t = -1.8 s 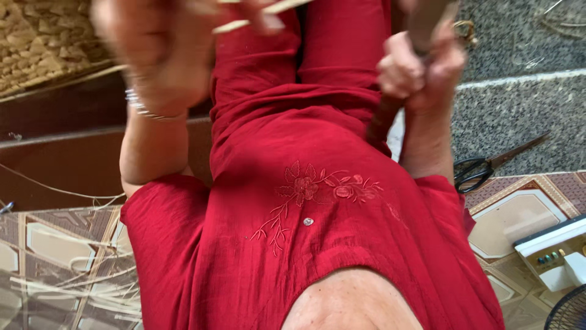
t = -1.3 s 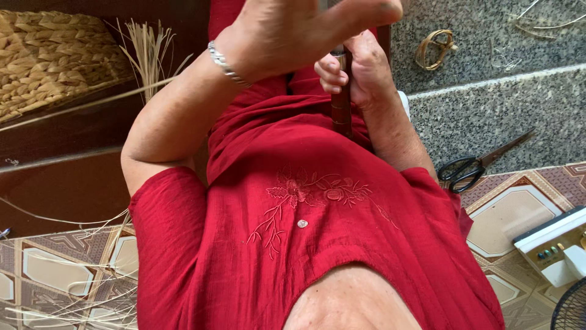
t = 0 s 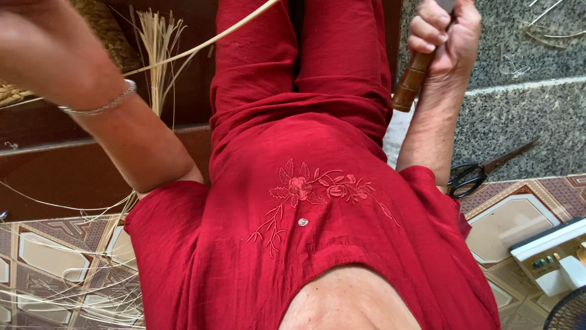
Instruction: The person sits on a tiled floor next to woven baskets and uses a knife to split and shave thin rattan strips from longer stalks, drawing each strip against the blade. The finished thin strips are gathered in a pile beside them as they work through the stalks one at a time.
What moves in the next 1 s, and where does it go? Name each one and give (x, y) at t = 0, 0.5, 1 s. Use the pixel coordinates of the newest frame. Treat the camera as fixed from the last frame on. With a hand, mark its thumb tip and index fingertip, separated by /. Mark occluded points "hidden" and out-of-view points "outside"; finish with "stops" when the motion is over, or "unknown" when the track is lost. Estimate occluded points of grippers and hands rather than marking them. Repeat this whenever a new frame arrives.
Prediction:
knife with wooden handle: (436, 23) (354, 36) (385, 22)
long tan rattan strip: (220, 36) (283, 6) (190, 41)
right hand: outside/(449, 10) outside/(352, 13) outside/(396, 14)

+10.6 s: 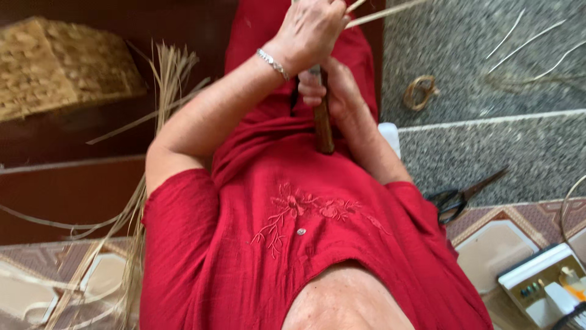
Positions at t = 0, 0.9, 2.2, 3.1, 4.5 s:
knife with wooden handle: (315, 75) (341, 52) (351, 24) (306, 101) (244, 102)
long tan rattan strip: (375, 16) (384, 11) outside (262, 77) (220, 122)
left hand: (355, 13)/(342, 13) outside (260, 10)/(260, 3) (227, 79)/(219, 81) (165, 160)/(144, 162)
right hand: (317, 46)/(311, 68) (348, 15)/(322, 16) outside (332, 74)/(287, 79) (272, 86)/(227, 111)

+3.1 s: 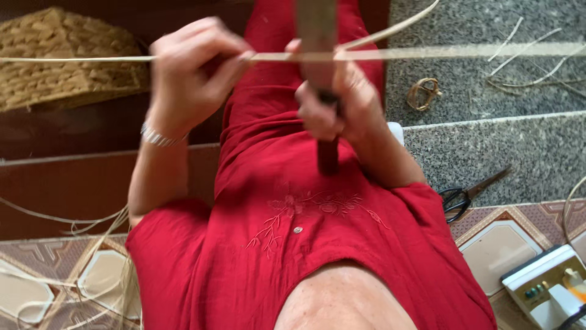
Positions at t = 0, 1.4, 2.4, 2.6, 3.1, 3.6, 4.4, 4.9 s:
knife with wooden handle: (321, 82) (265, 74) (318, 31) (260, 55) (195, 88) (217, 61) (248, 20) (245, 6)
long tan rattan strip: (279, 57) (238, 96) (171, 68) (202, 56) (225, 52) (211, 21) (211, 29) (207, 14)
thin pale rattan strip: hidden (245, 173) (227, 168) (227, 166) (242, 166) (246, 168) (246, 164) (243, 158)
left hand: (244, 58)/(236, 60) (180, 134)/(159, 134) (143, 94)/(132, 103) (148, 92)/(139, 103) (171, 92)/(161, 108) (160, 93)/(156, 103) (176, 93)/(172, 102) (166, 91)/(162, 86)
right hand: (349, 54)/(303, 60) (295, 56)/(246, 85) outside/(328, 17) (275, 35)/(237, 41) (200, 72)/(177, 81) (217, 35)/(188, 52) outside/(212, 9) outside

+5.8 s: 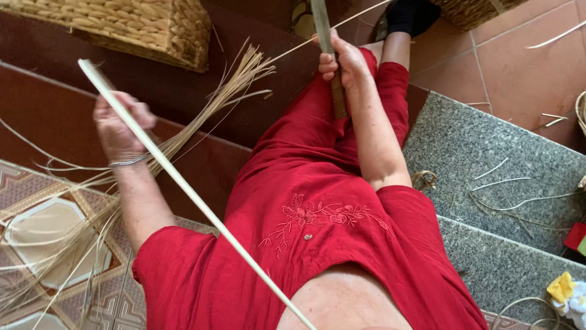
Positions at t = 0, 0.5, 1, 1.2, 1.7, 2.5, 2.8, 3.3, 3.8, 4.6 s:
knife with wooden handle: (328, 50) (301, 98) (322, 121) (330, 130) (344, 142) (380, 135) (379, 133) (329, 133) (362, 132) (379, 133)
long tan rattan strip: (353, 17) (326, 58) (278, 94) (306, 102) (323, 118) (299, 116) (292, 110) (318, 112) (306, 114) (287, 110)
thin pale rattan strip: (169, 168) (116, 68) (192, 108) stops
left hand: (117, 91)/(128, 103) (108, 106)/(118, 117) (193, 99)/(193, 76) (291, 111)/(294, 100) (308, 120)/(309, 118) (220, 132)/(220, 129) (184, 125)/(184, 122) (314, 114)/(312, 111) (259, 122)/(260, 118) (174, 120)/(172, 120)
right hand: (327, 24)/(308, 31) (306, 77)/(284, 80) (326, 102)/(313, 90) (334, 114)/(329, 99) (345, 125)/(343, 117) (388, 117)/(382, 121) (393, 113)/(385, 118) (333, 117)/(334, 110) (367, 114)/(361, 120) (389, 117)/(385, 119)

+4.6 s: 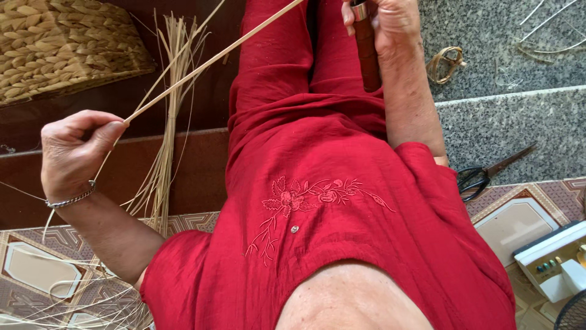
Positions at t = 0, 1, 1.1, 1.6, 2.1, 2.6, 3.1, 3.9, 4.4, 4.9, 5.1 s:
knife with wooden handle: (360, 15) (280, 15) (260, 9) outside outside outside outside (327, 2) (320, 11) (302, 31) (312, 25)
long tan rattan strip: (229, 48) (240, 11) (168, 56) outside (233, 1) (230, 31) (216, 43) (213, 41) (152, 6) (170, 91) (277, 10)
left hand: (123, 123)/(122, 124) (225, 40)/(213, 23) (244, 16)/(239, 13) (216, 11)/(214, 5) (200, 43)/(194, 39) (180, 88)/(174, 84) (150, 115)/(147, 114) (110, 128)/(106, 114) outside (272, 11)/(269, 7) (270, 20)/(263, 20)
right hand: outside outside (260, 3)/outside outside outside outside outside unknown

